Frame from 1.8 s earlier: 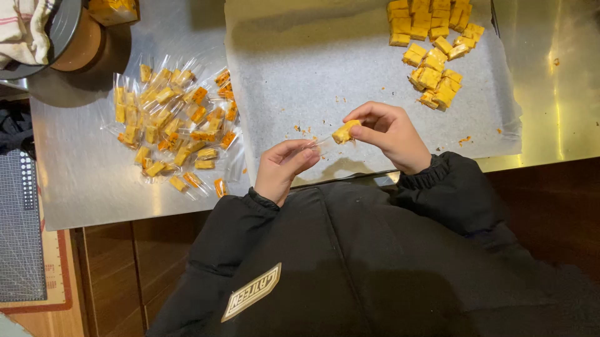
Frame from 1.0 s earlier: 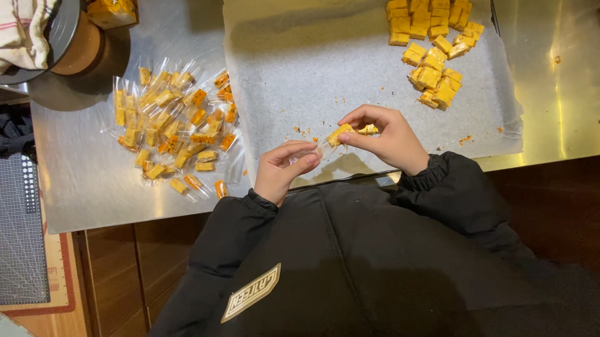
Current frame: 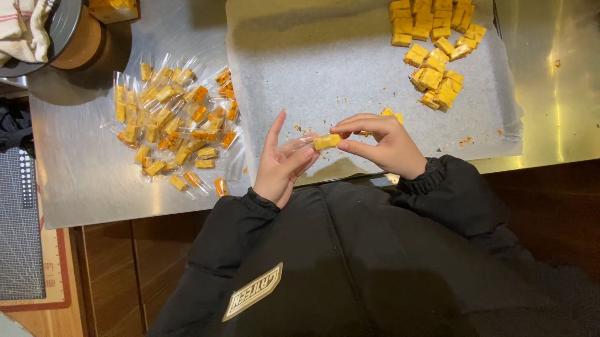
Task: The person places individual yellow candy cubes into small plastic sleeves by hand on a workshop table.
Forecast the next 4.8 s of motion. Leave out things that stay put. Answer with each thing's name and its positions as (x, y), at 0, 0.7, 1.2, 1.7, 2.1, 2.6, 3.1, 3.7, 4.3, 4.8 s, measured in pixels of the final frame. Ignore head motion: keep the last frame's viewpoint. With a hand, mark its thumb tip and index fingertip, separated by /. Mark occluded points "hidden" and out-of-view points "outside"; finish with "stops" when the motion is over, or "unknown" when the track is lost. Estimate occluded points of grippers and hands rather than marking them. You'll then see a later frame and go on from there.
yellow candy cube: (326, 142) (309, 154) (236, 136) hidden hidden hidden hidden hidden hidden hidden
clear plastic sleeve: (311, 145) (314, 153) (245, 132) hidden hidden hidden hidden hidden hidden hidden
clear plastic sleeve: hidden hidden hidden hidden (221, 167) (267, 147) (329, 138) (330, 140) (341, 157) (332, 161)
left hand: (313, 151)/(283, 115) (324, 154)/(317, 130) (257, 130)/(242, 130) (180, 109)/(134, 102) (232, 163)/(220, 165) (260, 145)/(256, 136) (328, 148)/(318, 130) (328, 150)/(310, 132) (331, 155)/(334, 149) (329, 154)/(334, 154)
right hand: (336, 146)/(329, 132) (322, 156)/(318, 136) (333, 137)/(328, 137) (337, 133)/(333, 119) (338, 139)/(333, 123) (339, 136)/(332, 125) (342, 135)/(341, 121) (339, 148)/(348, 140) (330, 172)/(327, 164) (330, 174)/(328, 173)

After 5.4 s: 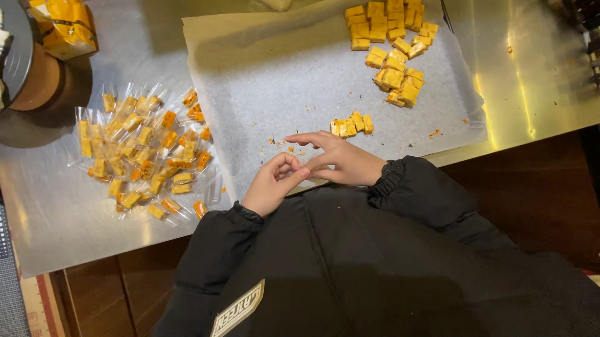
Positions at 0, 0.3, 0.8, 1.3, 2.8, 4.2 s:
clear plastic sleeve: (307, 167) (307, 162) (305, 158) (305, 158) (299, 156) (307, 161)
yellow candy cube: (367, 124) (367, 124) (370, 125) (367, 129) (373, 121) (327, 157)
left hand: (305, 172)/(298, 171) (305, 170)/(295, 171) (302, 165)/(291, 167) (301, 164)/(290, 167) (298, 164)/(285, 164) (300, 168)/(292, 166)
right hand: (304, 178)/(300, 177) (307, 182)/(309, 177) (362, 136)/(363, 115) (356, 133)/(361, 116) (373, 128)/(381, 122) (335, 158)/(328, 151)

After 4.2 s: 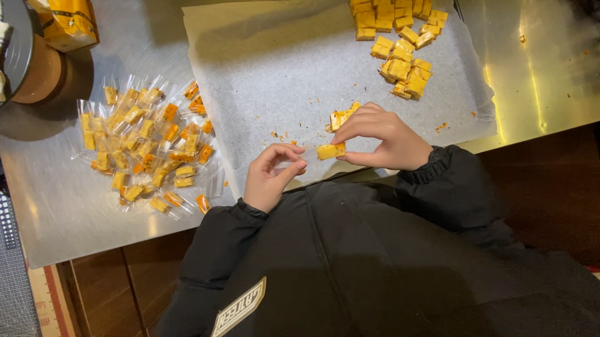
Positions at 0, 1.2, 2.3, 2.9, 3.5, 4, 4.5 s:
clear plastic sleeve: (310, 154) (301, 166) hidden hidden hidden hidden hidden
yellow candy cube: (331, 151) (289, 170) hidden hidden hidden hidden hidden
clear plastic sleeve: hidden hidden hidden (300, 137) (307, 154) (312, 153) (305, 146)
left hand: (303, 162)/(295, 160) (311, 170)/(303, 155) (206, 172)/(200, 167) (297, 147)/(287, 137) (313, 160)/(307, 138) (310, 162)/(307, 147) (299, 157)/(298, 145)
right hand: (339, 152)/(332, 145) (311, 168)/(298, 142) (326, 133)/(320, 125) (314, 140)/(308, 130) (311, 178)/(296, 163) (311, 168)/(301, 163) (358, 126)/(347, 108)

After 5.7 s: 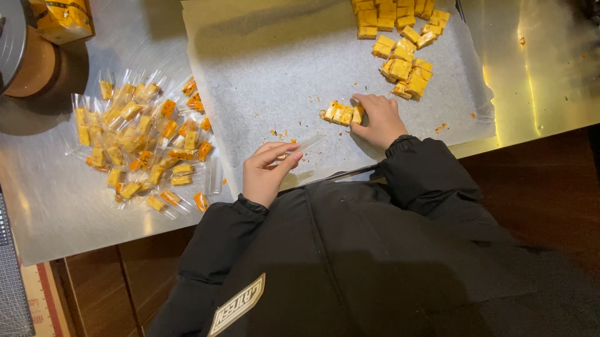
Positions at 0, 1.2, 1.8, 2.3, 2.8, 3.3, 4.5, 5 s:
yellow candy cube: (358, 114) (361, 119) (364, 122) (378, 107) (373, 121) (389, 116) (338, 139) (338, 140)
right hand: (353, 124)/(352, 99) (352, 126)/(356, 106) (370, 132)/(365, 113) (382, 120)/(380, 99) (373, 129)/(376, 111) (389, 125)/(394, 114) (346, 139)/(339, 126) (346, 144)/(340, 130)

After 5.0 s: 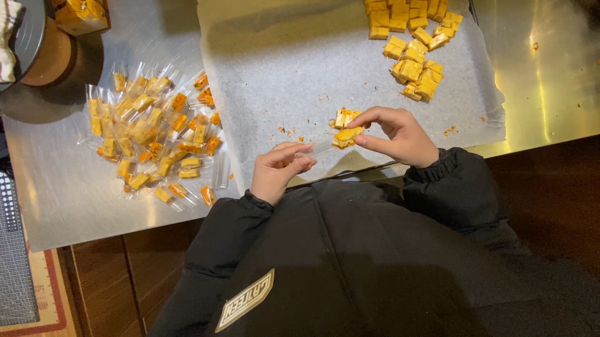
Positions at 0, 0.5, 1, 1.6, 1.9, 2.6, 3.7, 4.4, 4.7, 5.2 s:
clear plastic sleeve: (317, 149) (319, 153) (321, 158) (321, 155) (321, 157) (311, 157) (298, 137) (167, 121) hidden hidden
yellow candy cube: (348, 137) (346, 143) (348, 151) (346, 147) (343, 147) (325, 157) (299, 137) hidden hidden hidden
left hand: (310, 159)/(309, 145) (310, 160)/(309, 146) (312, 164)/(313, 149) (309, 161)/(313, 150) (314, 162)/(316, 151) (312, 156)/(294, 121) (314, 150)/(306, 141) (186, 123)/(175, 112) (193, 132)/(180, 132) (212, 164)/(209, 164)
right hand: (355, 142)/(351, 127) (355, 145)/(348, 136) (354, 151)/(344, 147) (351, 148)/(343, 140) (348, 149)/(340, 142) (338, 156)/(327, 142) (313, 145)/(306, 116) (326, 139)/(315, 129) (337, 134)/(328, 122) (340, 133)/(332, 122)

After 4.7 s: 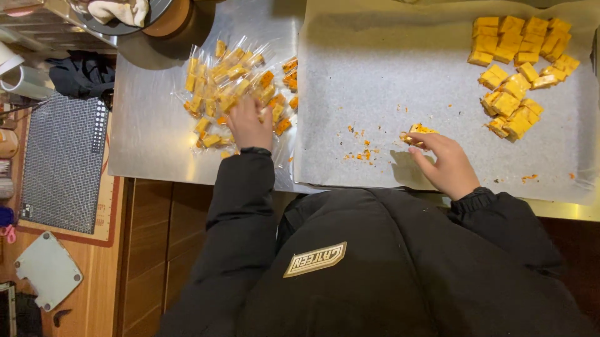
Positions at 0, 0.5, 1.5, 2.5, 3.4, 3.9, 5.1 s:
clear plastic sleeve: (279, 155) (274, 157) (394, 151) (391, 152) (391, 157) stops
yellow candy cube: (454, 140) (454, 140) (454, 140) (454, 140) (441, 145) (438, 145) (470, 143)
stuck-together yellow candy cubes: (415, 133) (415, 133) (415, 133) (415, 133) (419, 136) (412, 140) (433, 149)
left hand: (271, 111)/(260, 109) (276, 145)/(273, 145) (385, 159)/(380, 144) (379, 156)/(383, 148) stops
right hand: (412, 151)/(406, 137) (416, 151)/(411, 137) (407, 156)/(408, 144) (412, 153)/(417, 130) (423, 151)/(431, 138) (424, 153)/(421, 136) (445, 143)/(439, 131)

